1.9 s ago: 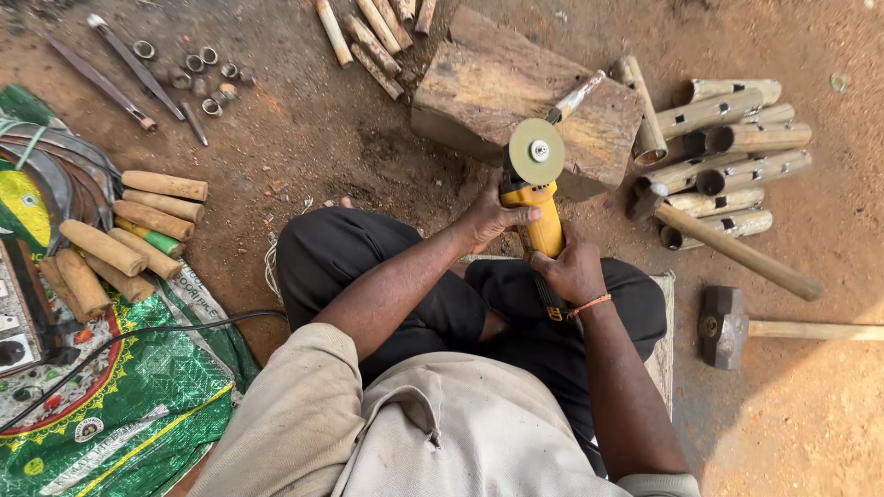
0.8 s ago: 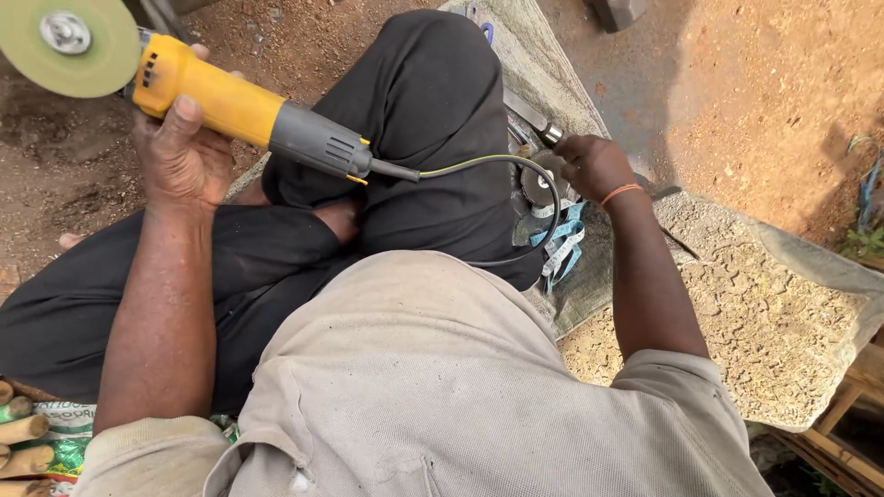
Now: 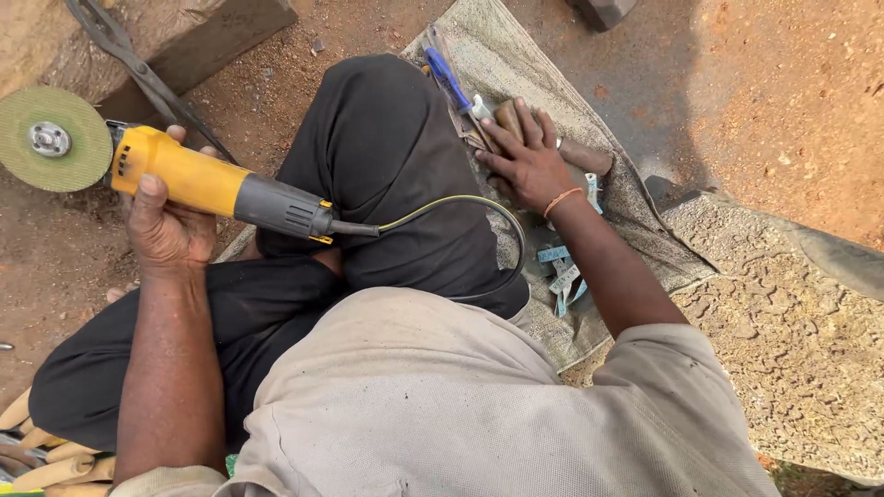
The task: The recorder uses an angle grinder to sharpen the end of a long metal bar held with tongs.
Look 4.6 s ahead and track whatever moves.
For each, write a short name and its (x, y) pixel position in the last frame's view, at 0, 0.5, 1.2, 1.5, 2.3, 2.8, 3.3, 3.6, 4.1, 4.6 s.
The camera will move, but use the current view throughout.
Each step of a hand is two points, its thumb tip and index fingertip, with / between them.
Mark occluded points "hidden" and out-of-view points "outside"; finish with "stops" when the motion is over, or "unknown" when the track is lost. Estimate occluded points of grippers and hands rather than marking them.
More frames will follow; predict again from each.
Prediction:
yellow angle grinder: (214, 184) (222, 173) (345, 198) (360, 214) (358, 214) (359, 211) (366, 209) (357, 209) (355, 220) (354, 222)
green abrasive disc: (53, 138) (43, 135) (248, 134) (288, 138) (282, 135) (260, 144) (266, 130) (265, 134) (281, 142) (282, 141)
silver spanner: hidden hidden (705, 29) (326, 114) (282, 132) (254, 141) (279, 120) (290, 113) (297, 131) (305, 153)
silver lock nut: (48, 138) (33, 135) (249, 133) (288, 137) hidden hidden hidden hidden (282, 140) (283, 139)
left hand: (151, 182)/(149, 133) (156, 178)/(139, 119) (289, 176)/(286, 132) (318, 188)/(305, 138) (320, 192)/(294, 132) (315, 185)/(295, 144) (316, 175)/(300, 156) (308, 178)/(294, 146) (312, 192)/(296, 143) (311, 192)/(296, 145)
right hand: (491, 183)/(478, 155) (559, 96)/(561, 78) (728, 15)/(691, 11) (304, 183)/(294, 95) (264, 211)/(232, 104) (261, 218)/(188, 99) (252, 192)/(287, 104) (247, 168)/(282, 89) (226, 272)/(155, 213) (297, 206)/(280, 155)

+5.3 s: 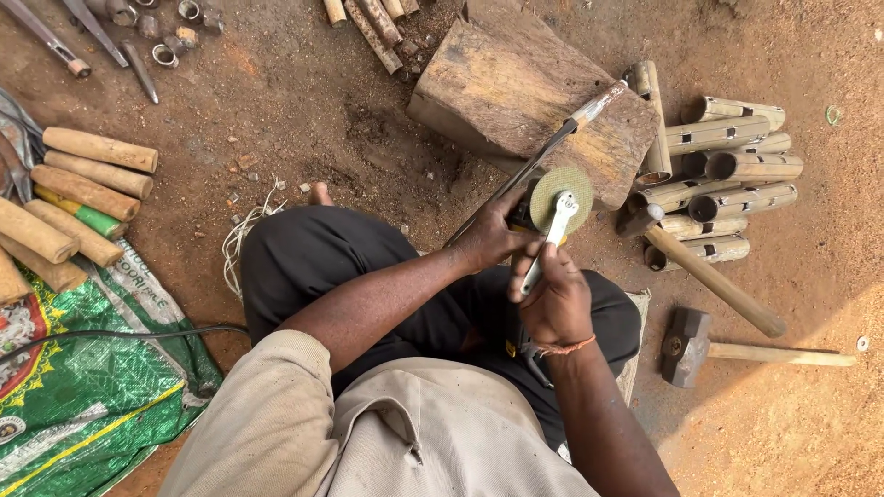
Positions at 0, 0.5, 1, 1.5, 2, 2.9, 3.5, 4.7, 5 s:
yellow angle grinder: (526, 255) (524, 231) (533, 261) (521, 275) (513, 281) (513, 285) (514, 285) (504, 231) (501, 224)
green abrasive disc: (561, 200) (558, 218) (557, 204) (540, 208) (542, 211) (543, 211) (541, 209) (606, 307) (606, 307)
dark grey grinding disc: (577, 452) (577, 452) (577, 452) (577, 452) (577, 452) (577, 452) (577, 452) (577, 452) (590, 381)
silver lock nut: (566, 203) (566, 219) (565, 200) (545, 205) (544, 210) (547, 211) (548, 210) (611, 322) (619, 336)
left hand: (547, 243)/(543, 193) (544, 252)/(551, 199) (542, 232)/(546, 175) (532, 244)/(534, 207) (530, 249)/(531, 212) (530, 251)/(530, 210) (530, 249)/(531, 211) (506, 196)/(507, 159) (504, 189)/(500, 155)
right hand: (552, 250)/(535, 252) (540, 262)/(529, 277) unknown

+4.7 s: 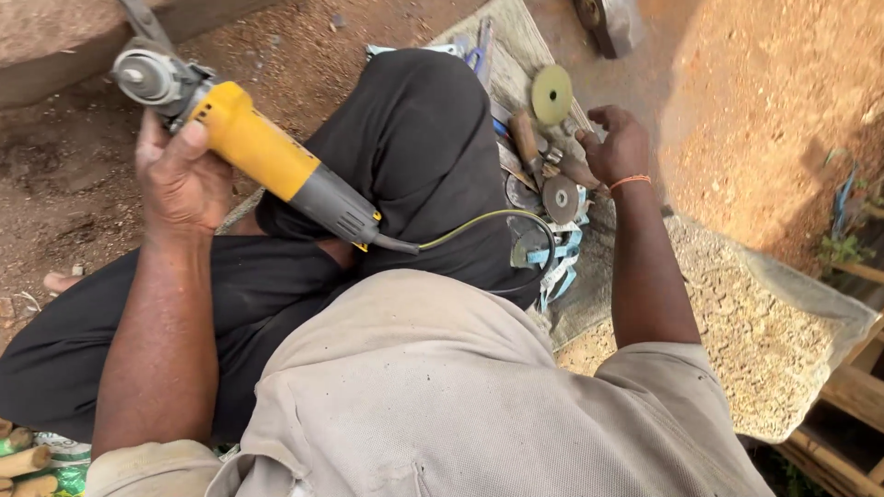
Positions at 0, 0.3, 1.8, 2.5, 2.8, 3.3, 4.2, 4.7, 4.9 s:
yellow angle grinder: (269, 155) (262, 151) (235, 157) (234, 164) (235, 172) (299, 175) (299, 181) (301, 179) (300, 173)
brown flap disc: hidden hidden hidden outside (615, 3) outside outside outside outside
dark grey grinding disc: (561, 197) (556, 189) (554, 136) (554, 136) (554, 136) (554, 136) (554, 136) hidden hidden
silver lock nut: (541, 105) (574, 105) hidden hidden hidden hidden hidden hidden hidden
left hand: (201, 131)/(186, 78) (193, 126)/(178, 79) (161, 138)/(152, 88) (155, 140)/(141, 94) (160, 146)/(147, 103) (237, 146)/(240, 87) (249, 141)/(245, 80) (255, 143)/(260, 91) (251, 136)/(259, 85)
right hand: (579, 131)/(591, 123) (548, 209)/(561, 190) (501, 210)/(516, 196) outside (650, 0)/(660, 5) outside outside outside outside

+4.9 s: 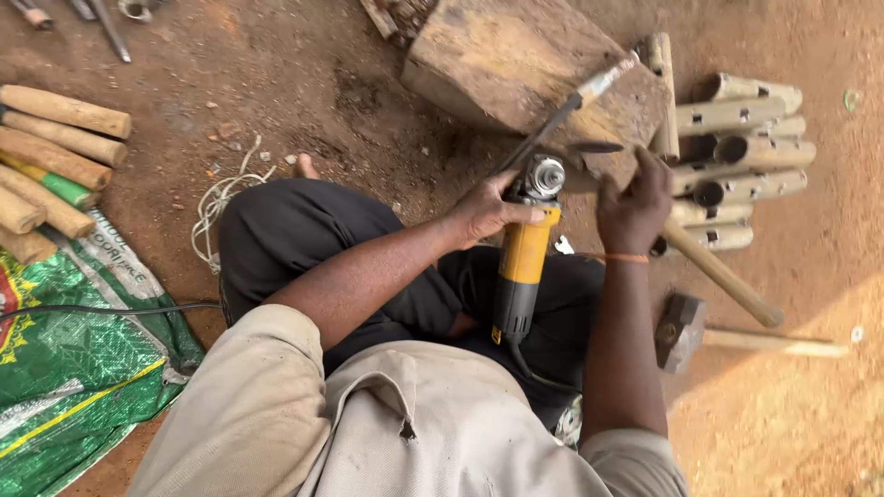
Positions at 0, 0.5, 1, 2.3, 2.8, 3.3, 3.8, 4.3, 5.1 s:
yellow angle grinder: (524, 253) (515, 253) (525, 274) (526, 273) (526, 278) (532, 269) (522, 264) (517, 253) (504, 219)
brown flap disc: (597, 146) (535, 175) (487, 198) (563, 203) (558, 203) (558, 194) (521, 178) (496, 150) (483, 100)
left hand: (540, 217)/(541, 183) (534, 217)/(533, 183) (547, 252)/(549, 198) (542, 242)/(538, 187) (542, 239)/(544, 197) (544, 238)/(549, 188) (526, 228)/(530, 191) (522, 218)/(527, 176) (522, 195)/(522, 153)
right hand: (609, 175)/(634, 149) (552, 179)/(554, 163) (538, 192)/(539, 181) (583, 214)/(586, 223) (542, 234)/(579, 190) (612, 223)/(651, 182) (572, 283)/(579, 263) (655, 306)/(672, 297) (582, 355)/(589, 355)

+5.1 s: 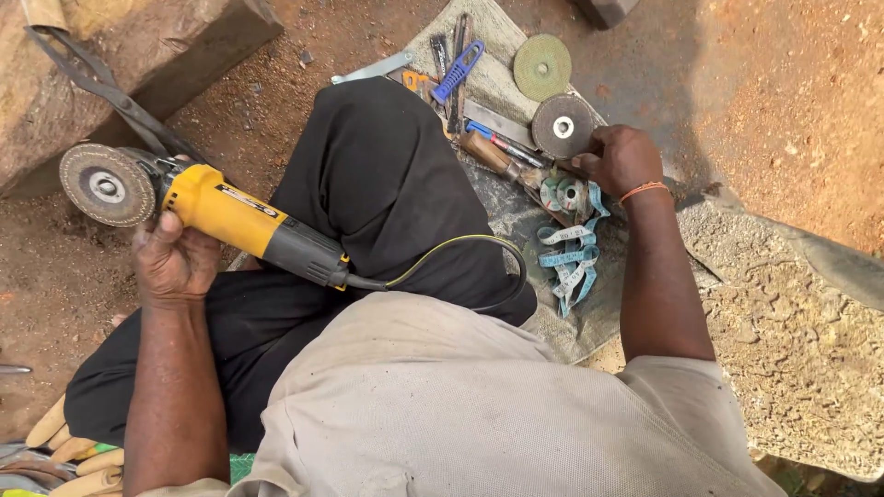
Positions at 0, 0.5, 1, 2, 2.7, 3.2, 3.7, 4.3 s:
yellow angle grinder: (238, 221) (234, 236) (235, 239) (179, 296) (212, 241) (289, 226) (295, 237) (289, 199)
brown flap disc: (106, 185) (112, 204) (110, 205) (27, 285) (78, 206) (199, 182) (259, 171) (241, 118)
dark grey grinding disc: (564, 126) (541, 136) (541, 136) (541, 136) (541, 136) hidden hidden hidden
blue-handled tool: (457, 72) (457, 72) (474, 49) (435, 53) stops
orange utility knife: (418, 86) (418, 86) (436, 118) (414, 106) stops
left hand: (178, 216)/(176, 170) (174, 236)/(180, 183) (173, 235)/(176, 191) (101, 303)/(107, 252) (139, 238)/(130, 199) (233, 215)/(235, 182) (280, 210)/(239, 166) (270, 174)/(248, 124)
right hand: (579, 162)/(591, 153) (405, 180)/(384, 148) (478, 99)/(471, 64) (390, 230)/(368, 210) (453, 147)/(454, 121) (478, 82)/(482, 56) (391, 190)/(379, 189) (293, 242)/(273, 197)

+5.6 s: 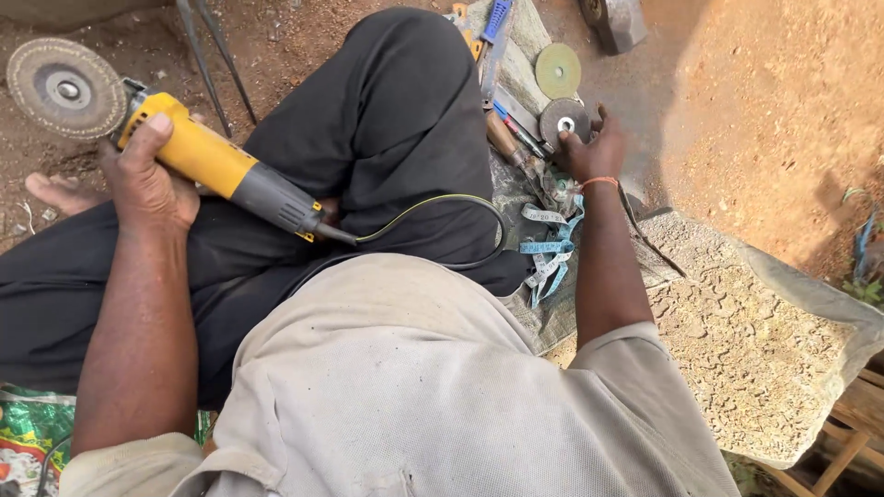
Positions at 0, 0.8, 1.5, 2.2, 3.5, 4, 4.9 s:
yellow angle grinder: (214, 163) (230, 172) (309, 178) (317, 176) (313, 174) (319, 175) (334, 178)
brown flap disc: (66, 88) (84, 91) (244, 85) (256, 82) (247, 77) (250, 77) hidden
dark grey grinding disc: (564, 124) (559, 249) (559, 249) hidden hidden hidden hidden
silver lock nut: hidden hidden (208, 121) (212, 104) (215, 95) (255, 75) hidden
left hand: (161, 127)/(130, 94) (169, 140)/(144, 97) (270, 136)/(254, 93) (275, 133)/(265, 87) (270, 131)/(262, 85) (284, 129)/(273, 96) (289, 118)/(268, 88)
right hand: (561, 134)/(599, 105) (578, 123)/(592, 116) (235, 133)/(183, 105) (227, 106)/(204, 88) (244, 99)/(228, 80) (220, 142)/(182, 50) (210, 106)/(197, 42)

